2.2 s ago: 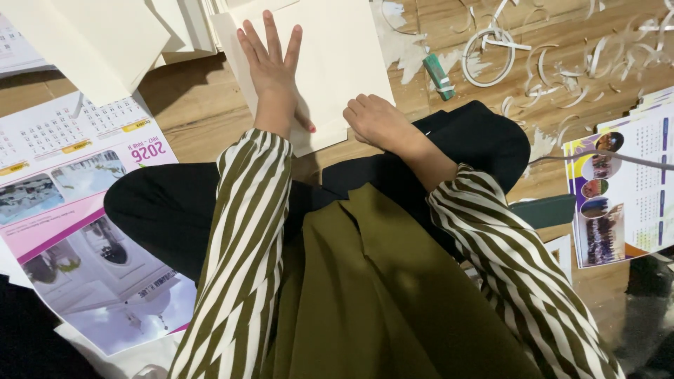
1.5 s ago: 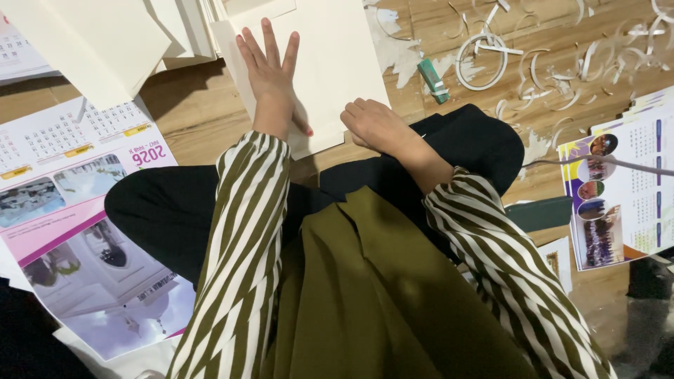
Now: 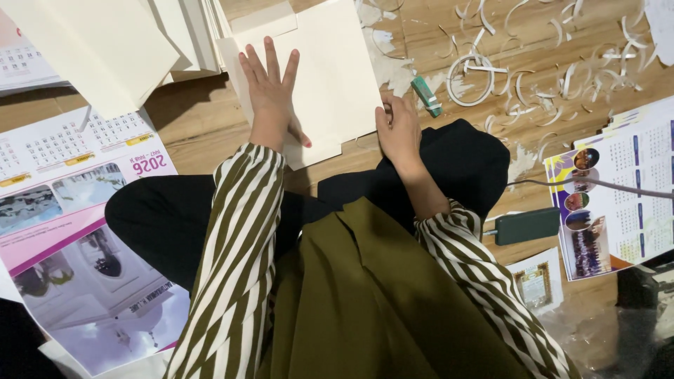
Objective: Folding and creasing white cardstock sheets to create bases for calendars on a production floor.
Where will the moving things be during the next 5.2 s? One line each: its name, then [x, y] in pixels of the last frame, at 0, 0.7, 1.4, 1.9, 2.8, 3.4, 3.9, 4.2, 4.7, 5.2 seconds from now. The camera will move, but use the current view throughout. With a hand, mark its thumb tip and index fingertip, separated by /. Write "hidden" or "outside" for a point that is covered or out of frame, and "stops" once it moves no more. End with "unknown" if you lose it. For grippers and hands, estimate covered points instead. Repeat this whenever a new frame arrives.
white cardstock sheet: [301, 86] [301, 86] [301, 86] [301, 86] [301, 86] [312, 80] [304, 80] [295, 73] [295, 68] [294, 82]
left hand: [306, 142]/[296, 47] [305, 138]/[298, 44] [308, 134]/[295, 42] [306, 129]/[297, 36] [307, 132]/[296, 37] [307, 133]/[296, 39] [307, 135]/[297, 40] [309, 137]/[290, 54] [301, 122]/[291, 52] [299, 124]/[292, 57]
right hand: [380, 110]/[384, 101] [375, 100]/[383, 80] [371, 99]/[377, 84] [370, 127]/[383, 119] [366, 132]/[377, 122] [362, 133]/[374, 121] [371, 98]/[338, 90] [312, 88]/[316, 51] [292, 69]/[302, 22] [296, 70]/[302, 27]

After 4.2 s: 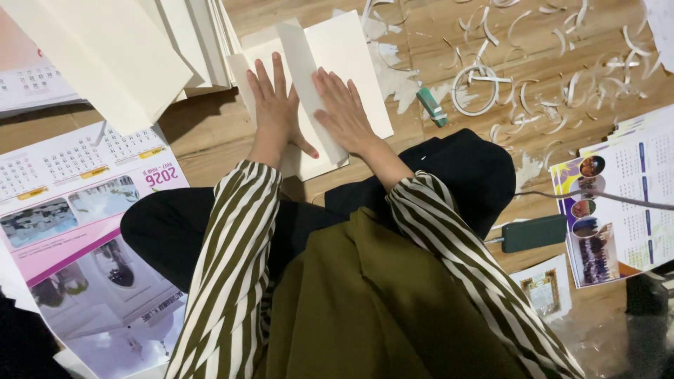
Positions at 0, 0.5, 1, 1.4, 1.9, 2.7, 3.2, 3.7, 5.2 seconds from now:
white cardstock sheet: [297, 97] [298, 94] [297, 106] [297, 110] [294, 109] [298, 105] [298, 103] [296, 104] [301, 123]
left hand: [311, 154]/[292, 74] [303, 140]/[292, 73] [301, 141]/[293, 77] [298, 142]/[292, 78] [302, 142]/[293, 76] [309, 129]/[290, 73] [301, 160]/[274, 93] [304, 148]/[288, 75] [303, 166]/[299, 106]
right hand: [313, 109]/[317, 73] [293, 90]/[303, 45] [298, 92]/[303, 51] [326, 151]/[325, 112] [349, 198]/[345, 159] [293, 85]/[304, 42] [289, 87]/[300, 44] [291, 86]/[296, 46] [331, 193]/[341, 159]

